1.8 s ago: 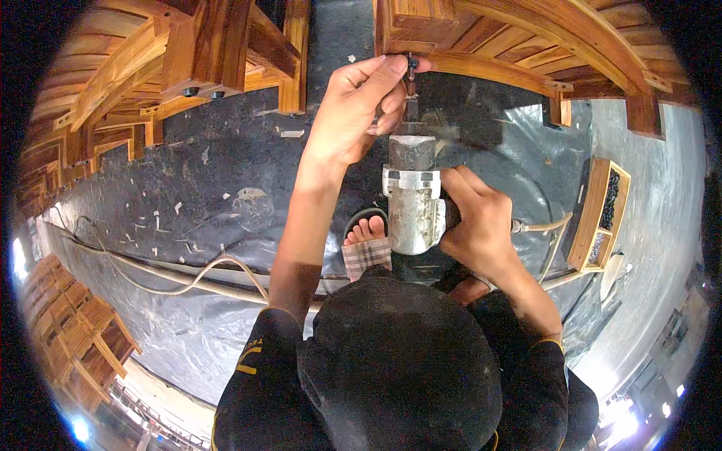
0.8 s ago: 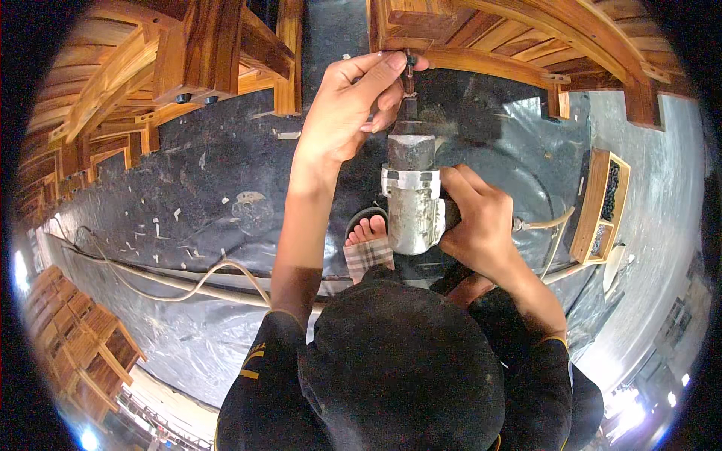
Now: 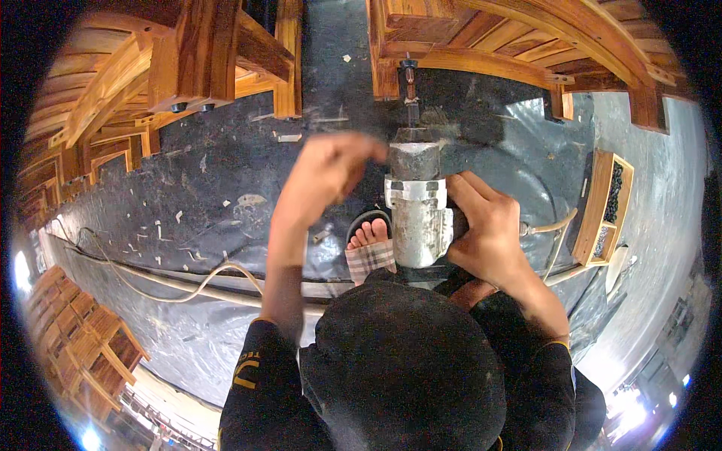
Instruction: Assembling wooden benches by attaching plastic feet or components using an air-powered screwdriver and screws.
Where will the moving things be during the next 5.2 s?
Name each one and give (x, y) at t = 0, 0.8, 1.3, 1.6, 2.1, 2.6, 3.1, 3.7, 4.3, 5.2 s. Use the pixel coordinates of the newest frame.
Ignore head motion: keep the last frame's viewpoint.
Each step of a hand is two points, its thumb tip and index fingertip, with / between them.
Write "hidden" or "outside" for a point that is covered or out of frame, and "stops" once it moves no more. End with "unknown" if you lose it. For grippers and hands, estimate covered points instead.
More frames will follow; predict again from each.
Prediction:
silver air screwdriver: (417, 205) (409, 209) (407, 211) (407, 211) (407, 209) (407, 202) (406, 196) (420, 174) (434, 176) (418, 178)
left hand: (375, 149)/(381, 158) (382, 271)/(373, 277) (400, 273)/(403, 265) (402, 274)/(408, 263) (405, 270)/(404, 268) (407, 259)/(397, 270) (403, 251)/(398, 263) (379, 196)/(357, 202) (385, 201)/(378, 198) (366, 202)/(363, 222)
right hand: (447, 223)/(446, 194) (446, 230)/(445, 199) (438, 233)/(437, 194) (441, 234)/(436, 196) (442, 231)/(439, 195) (443, 227)/(436, 188) (440, 222)/(434, 185) (448, 192)/(439, 158) (433, 192)/(446, 162) (448, 207)/(444, 170)

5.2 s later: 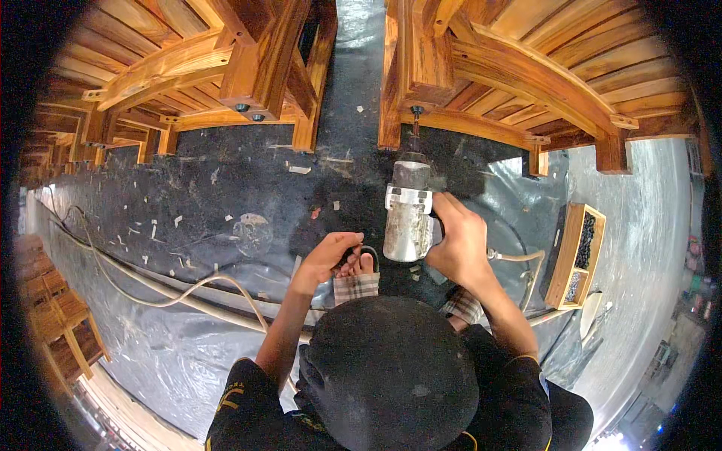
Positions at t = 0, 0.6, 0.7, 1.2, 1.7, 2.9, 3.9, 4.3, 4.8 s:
silver air screwdriver: (410, 212) (390, 224) (387, 216) (386, 213) (483, 230) (560, 243) (564, 245) (567, 250) (570, 247)
handful of black plastic feet: (344, 258) (343, 237) (338, 229) (345, 198) hidden (563, 193) (549, 209) (535, 176) (532, 167)
left hand: (359, 236)/(354, 253) (354, 215)/(353, 229) (337, 198)/(347, 215) (334, 168)/(350, 174) (381, 132)/(400, 144) (581, 162)/(578, 173) (565, 169)/(562, 185) (544, 156)/(550, 163) (542, 150)/(545, 156)
right hand: (431, 238)/(431, 206) (410, 238)/(408, 231) (410, 232)/(407, 226) (417, 225)/(417, 215) (516, 268)/(485, 221) (541, 259)/(546, 238) (539, 263)/(543, 232) (542, 272)/(544, 239) (545, 267)/(545, 236)

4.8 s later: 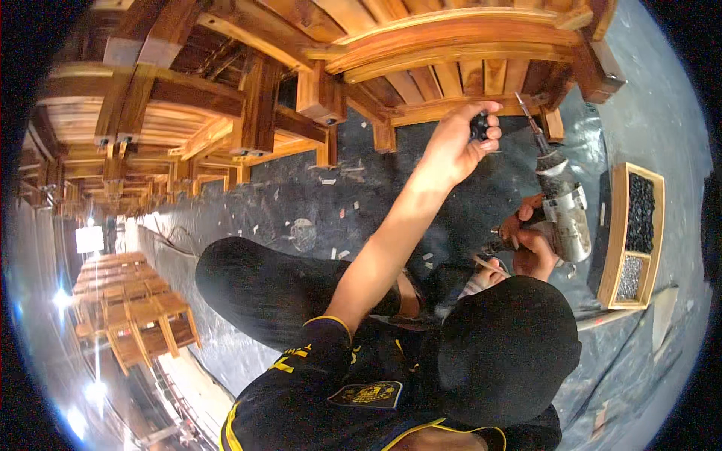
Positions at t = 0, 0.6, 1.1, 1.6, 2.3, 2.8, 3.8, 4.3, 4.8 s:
silver air screwdriver: (563, 210) (550, 206) (547, 208) (549, 208) (537, 198) (550, 189) (550, 199) (553, 203) (552, 195)
black plastic foot: hidden hidden (499, 93) (501, 95) (509, 103) (537, 124) (552, 146) stops
handful of black plastic feet: (479, 126) (481, 113) (484, 112) (486, 113) (481, 121) (516, 132) hidden hidden hidden
small metal screw: (519, 98) (505, 104) (502, 101) (503, 104) hidden hidden hidden hidden hidden
left hand: (482, 104)/(495, 109) (486, 89)/(502, 98) (489, 76)/(507, 95) (490, 77)/(506, 101) (491, 80)/(504, 95) (530, 109)/(533, 122) (545, 146)/(543, 150) (512, 165)/(512, 170) (463, 171)/(465, 176)
right hand: (522, 237)/(527, 201) (514, 231)/(520, 205) (511, 228)/(517, 207) (516, 232)/(520, 215) (506, 217)/(517, 196) (526, 202)/(535, 183) (533, 200)/(538, 189) (535, 203)/(542, 196) (535, 195)/(540, 188)

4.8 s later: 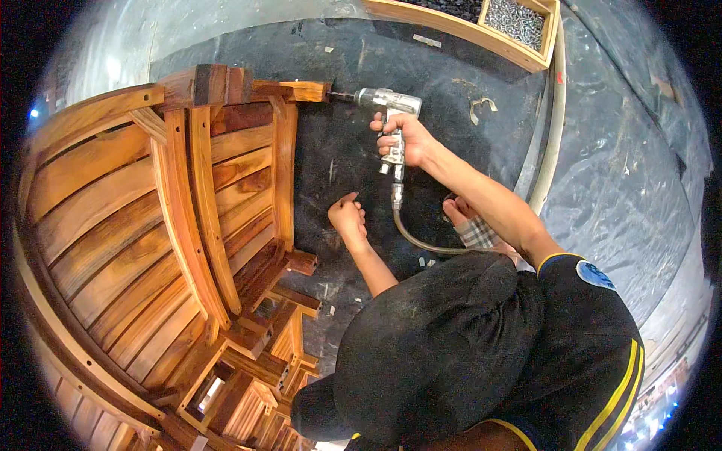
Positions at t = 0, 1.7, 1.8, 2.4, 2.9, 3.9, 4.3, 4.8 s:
left hand: (348, 195)/(355, 192) (357, 191)/(367, 190) (355, 191)/(366, 189) (355, 194)/(367, 192) (355, 195)/(367, 195) (358, 195)/(369, 195) (353, 199)/(364, 198) (352, 202)/(363, 201)

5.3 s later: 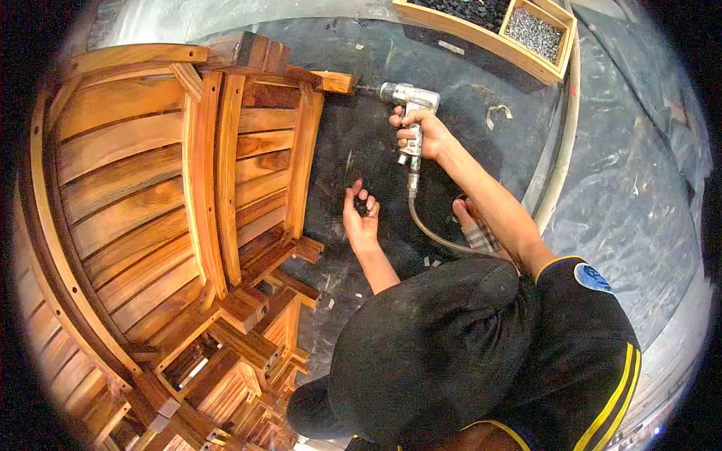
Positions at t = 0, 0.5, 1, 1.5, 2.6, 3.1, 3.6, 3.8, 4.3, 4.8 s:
silver air screwdriver: (411, 99) (407, 115) (390, 136) (393, 133) (432, 116) (437, 112) (448, 96) (444, 98) (434, 108) (423, 120)
handful of black plastic feet: (361, 205) (351, 167) (330, 161) (309, 164) (310, 161) (322, 159) (334, 153) (335, 150) (320, 149) (306, 154)
small metal screw: hidden hidden hidden hidden (297, 125) (291, 116) (325, 80) (316, 87) (307, 104) (298, 124)
left hand: (348, 188)/(360, 182) (338, 146)/(344, 139) (295, 138)/(314, 141) (283, 145)/(295, 137) (274, 115)/(320, 99) (286, 120)/(323, 85) (316, 138)/(329, 122) (317, 132)/(331, 120) (306, 127)/(324, 112) (286, 127)/(309, 110)
right hand: (406, 121)/(401, 111) (417, 157)/(398, 132) (405, 168)/(391, 146) (407, 177)/(391, 155) (442, 180)/(416, 152) (447, 181)/(421, 146) (451, 163)/(429, 131) (448, 164)/(426, 133) (441, 170)/(418, 144) (433, 178)/(412, 157)

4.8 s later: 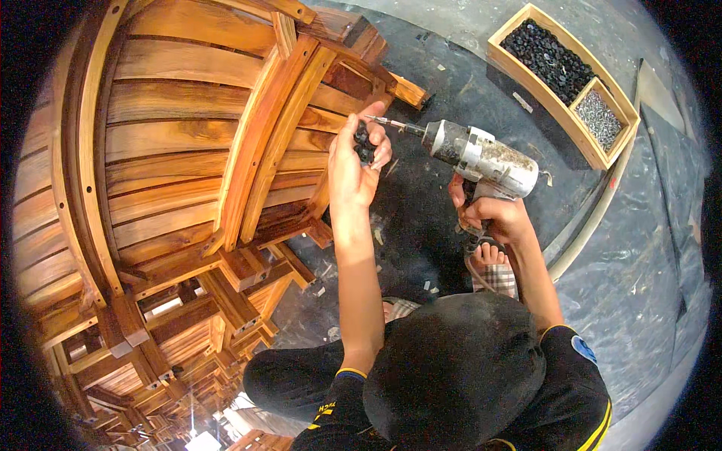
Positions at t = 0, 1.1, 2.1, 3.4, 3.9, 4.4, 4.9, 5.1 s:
silver air screwdriver: (482, 160) (471, 165) (474, 113) (472, 110) (472, 109) (468, 103) stops
black plastic foot: (361, 126) (363, 121) (390, 58) (380, 55) stops
handful of black plastic feet: (364, 148) (367, 152) (389, 96) (400, 145) (405, 184) (399, 185) (399, 190) (398, 191)
left hand: (357, 116)/(381, 109) (343, 108)/(372, 115) (384, 60)/(403, 51) (394, 112)/(409, 104) (400, 161)/(412, 149) (395, 166)/(401, 166) stops
right hand: (472, 214)/(460, 188) (465, 215)/(450, 182) (460, 152)/(457, 130) (456, 149)/(451, 132) (457, 148)/(454, 133) (450, 142)/(448, 125) stops

